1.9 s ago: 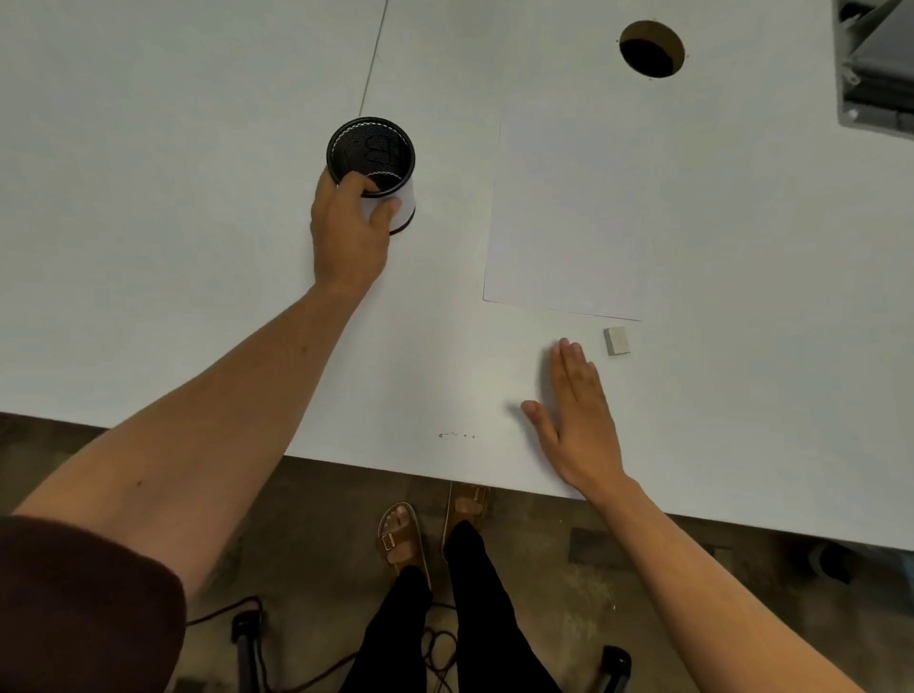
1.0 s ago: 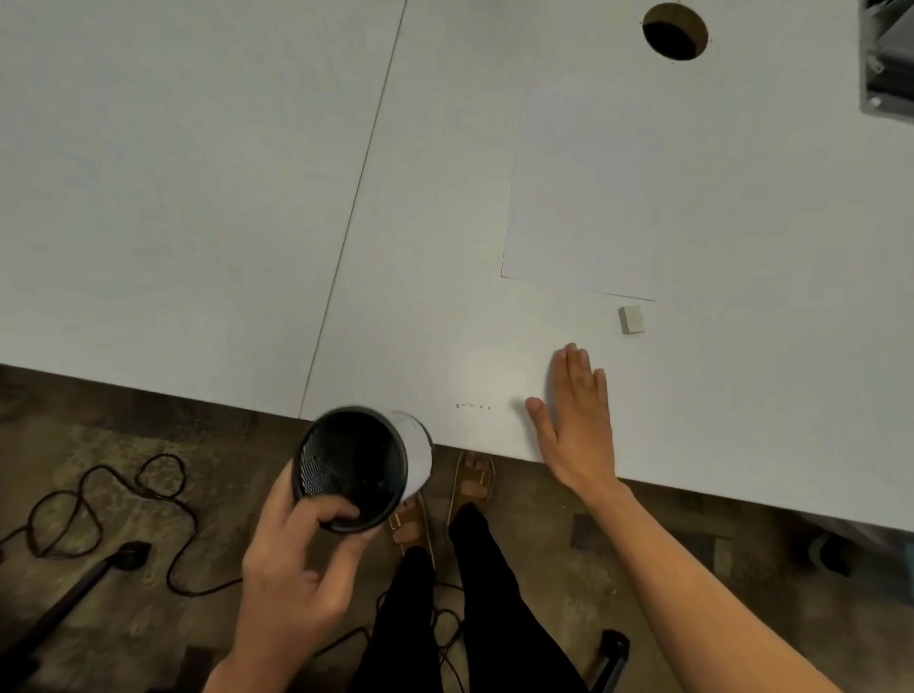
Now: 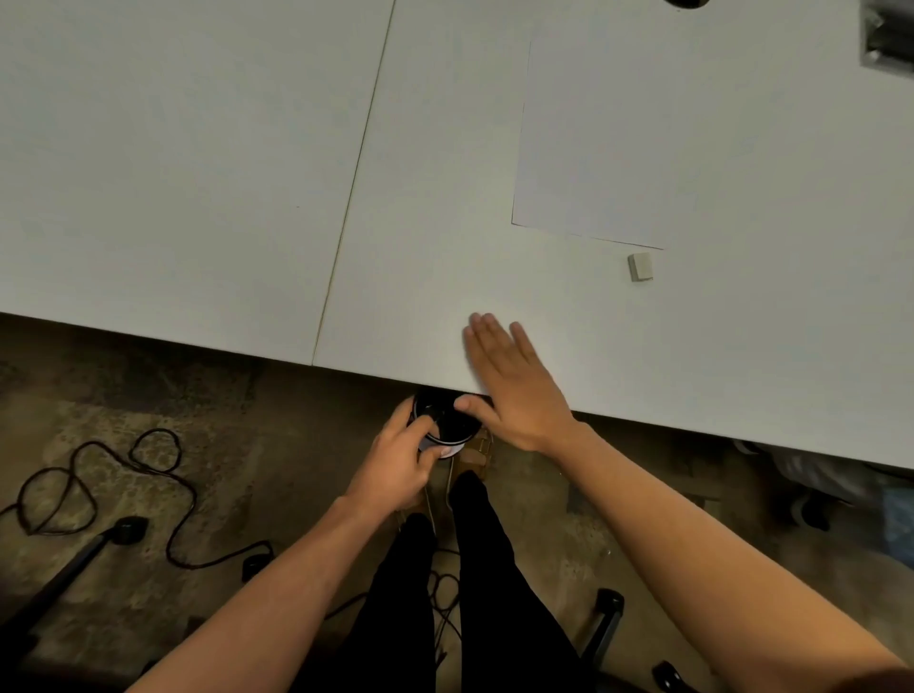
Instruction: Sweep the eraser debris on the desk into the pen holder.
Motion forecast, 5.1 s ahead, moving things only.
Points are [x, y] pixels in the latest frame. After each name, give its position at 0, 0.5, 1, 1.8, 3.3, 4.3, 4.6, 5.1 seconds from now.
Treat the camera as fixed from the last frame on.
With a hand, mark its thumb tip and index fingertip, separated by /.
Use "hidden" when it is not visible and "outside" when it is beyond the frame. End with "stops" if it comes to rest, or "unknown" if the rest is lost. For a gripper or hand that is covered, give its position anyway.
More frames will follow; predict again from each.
black mesh pen holder: [447, 421] [440, 422] [458, 415] [457, 415] [456, 411] [424, 422] [432, 410] [414, 414]
left hand: [441, 448]/[439, 435] [452, 439]/[453, 393] [450, 440]/[447, 430] [447, 438]/[442, 434] [446, 436]/[441, 433] [427, 437]/[428, 423] [418, 440]/[417, 434] [427, 433]/[422, 423]
right hand: [455, 394]/[470, 327] [446, 467]/[438, 397] [495, 384]/[526, 330] [544, 367]/[592, 324] [484, 293]/[518, 241] [408, 439]/[385, 373] [401, 286]/[424, 232] [401, 431]/[384, 362]

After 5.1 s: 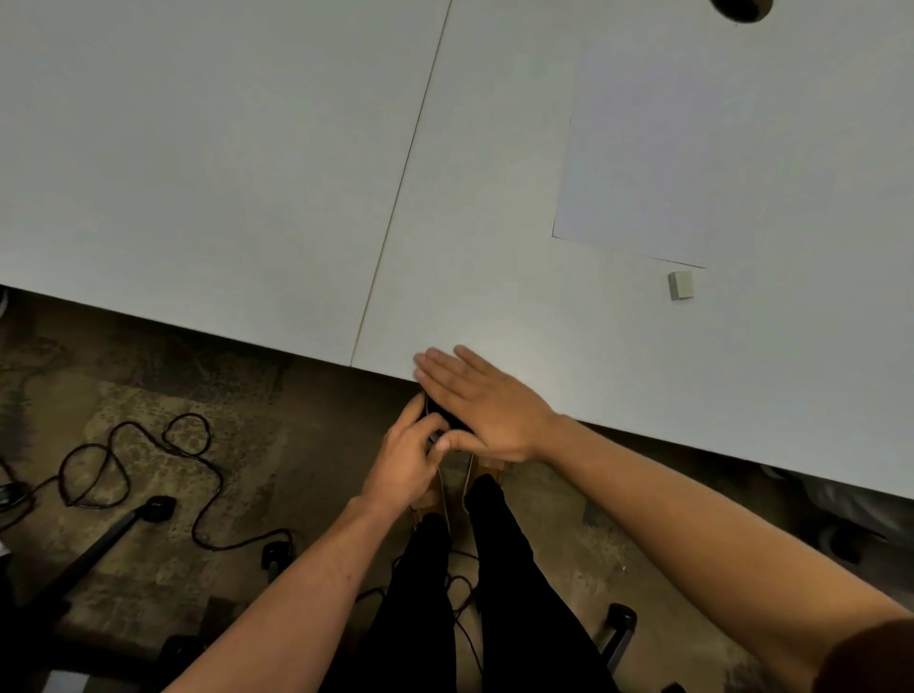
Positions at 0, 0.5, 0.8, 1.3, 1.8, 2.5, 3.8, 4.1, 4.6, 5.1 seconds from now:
black mesh pen holder: [444, 420] [459, 417] [448, 425] [466, 418] [458, 416] [458, 454] [465, 193] [446, 172] stops
white sheet of paper: [638, 157] [638, 157] [638, 157] [638, 157] [638, 157] [638, 157] [625, 158] [588, 153] [550, 251] [571, 256]
left hand: [457, 439]/[452, 429] [454, 442]/[451, 437] [454, 440]/[457, 435] [455, 448]/[455, 445] [460, 446]/[460, 445] [439, 498]/[451, 501] [467, 246]/[469, 224] [447, 218]/[444, 200] [451, 214]/[452, 195] [446, 214]/[445, 198]
right hand: [434, 438]/[420, 368] [432, 374]/[440, 306] [443, 451]/[436, 379] [561, 404]/[598, 357] [456, 448]/[474, 381] [573, 371]/[580, 342] [659, 248]/[684, 234] [637, 236]/[642, 236] [583, 328]/[621, 320] [591, 343]/[624, 349]

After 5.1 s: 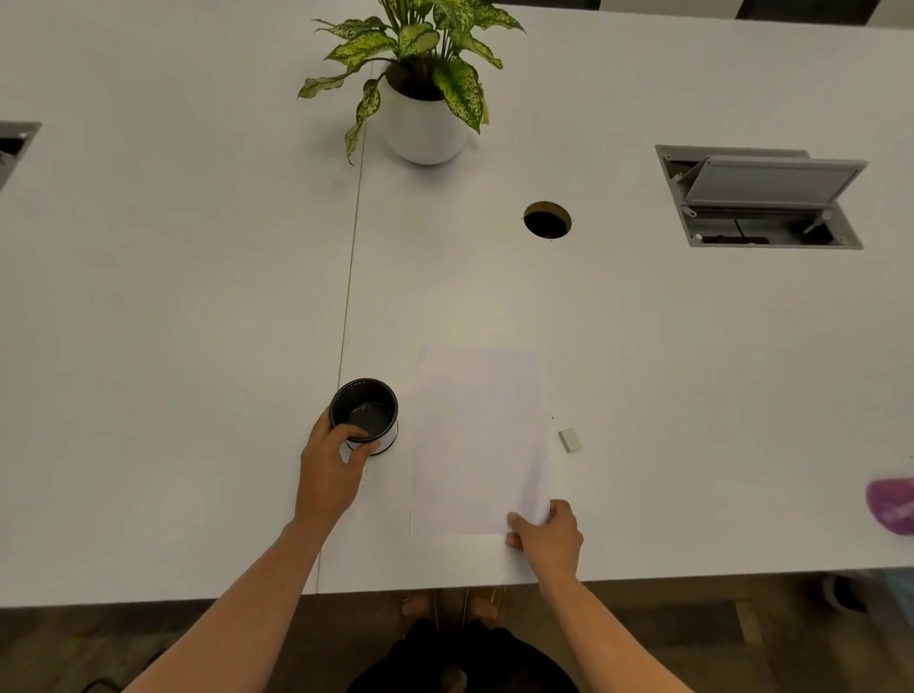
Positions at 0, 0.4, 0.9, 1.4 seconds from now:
left hand: [370, 449]/[366, 438] [372, 451]/[364, 436] [371, 480]/[323, 446] [391, 525]/[357, 488]
right hand: [512, 510]/[540, 506] [509, 511]/[550, 497] [516, 511]/[550, 493] [507, 507]/[539, 464]

